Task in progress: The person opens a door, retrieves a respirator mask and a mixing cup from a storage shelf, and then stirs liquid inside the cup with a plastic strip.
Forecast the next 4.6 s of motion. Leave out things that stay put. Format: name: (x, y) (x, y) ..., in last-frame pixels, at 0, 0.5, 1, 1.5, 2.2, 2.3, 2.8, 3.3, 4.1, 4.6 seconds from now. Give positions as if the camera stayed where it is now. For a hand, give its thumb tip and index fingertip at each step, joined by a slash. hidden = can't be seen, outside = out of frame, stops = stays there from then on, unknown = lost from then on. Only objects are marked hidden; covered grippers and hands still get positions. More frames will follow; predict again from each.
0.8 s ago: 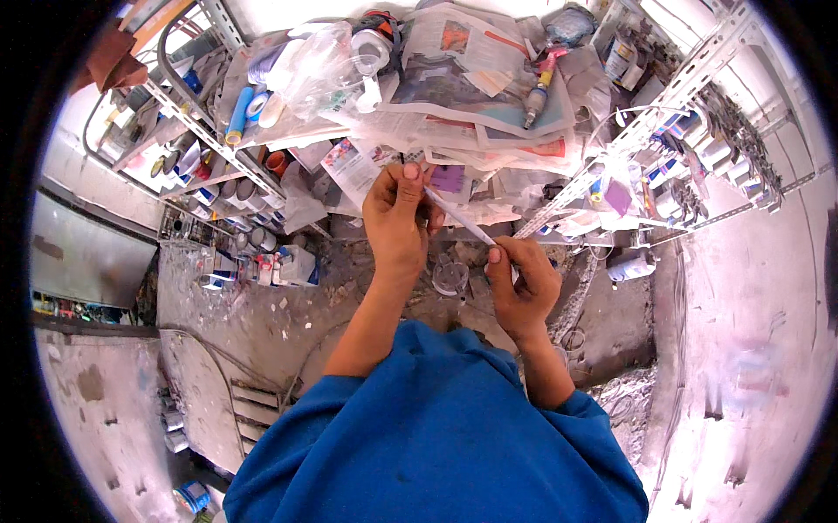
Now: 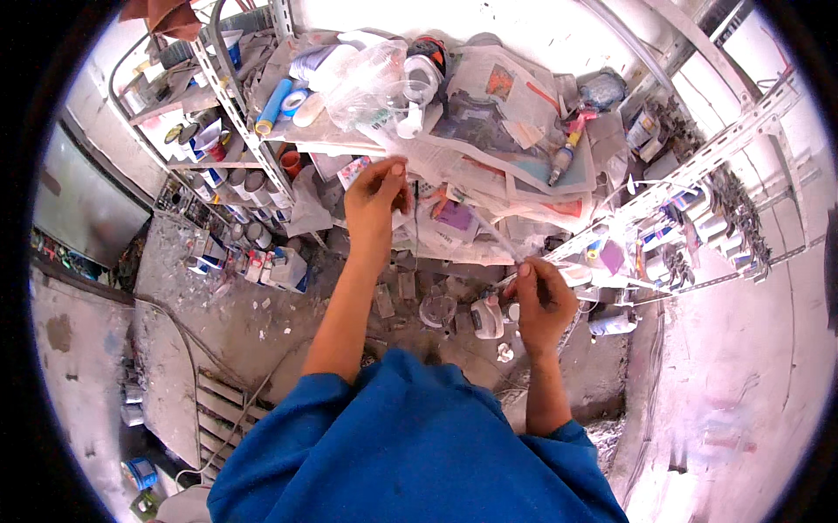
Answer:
clear plastic mixing cup: (397, 97) (413, 103) (277, 219) (141, 318) (85, 328) (77, 324) (62, 298) (57, 262) (57, 240) (48, 255)
thin white plastic strip: (495, 235) (449, 104) (275, 211) (129, 315) (84, 324) (77, 319) (63, 299) (59, 259) (58, 232) (49, 245)
left hand: (401, 166)/(402, 162) (433, 120)/(408, 105) (299, 232)/(262, 202) (164, 322)/(134, 305) (100, 334)/(85, 326) (91, 331)/(78, 325) (72, 306)/(63, 298) (65, 271)/(60, 262) (64, 241)/(61, 244) (54, 253)/(51, 263)
right hand: (524, 268)/(522, 261) (477, 118)/(482, 109) (295, 210)/(291, 201) (136, 313)/(135, 306) (85, 321)/(84, 317) (78, 313)/(77, 309) (66, 297)/(65, 296) (61, 257)/(59, 255) (59, 224)/(59, 223) (50, 236)/(50, 236)

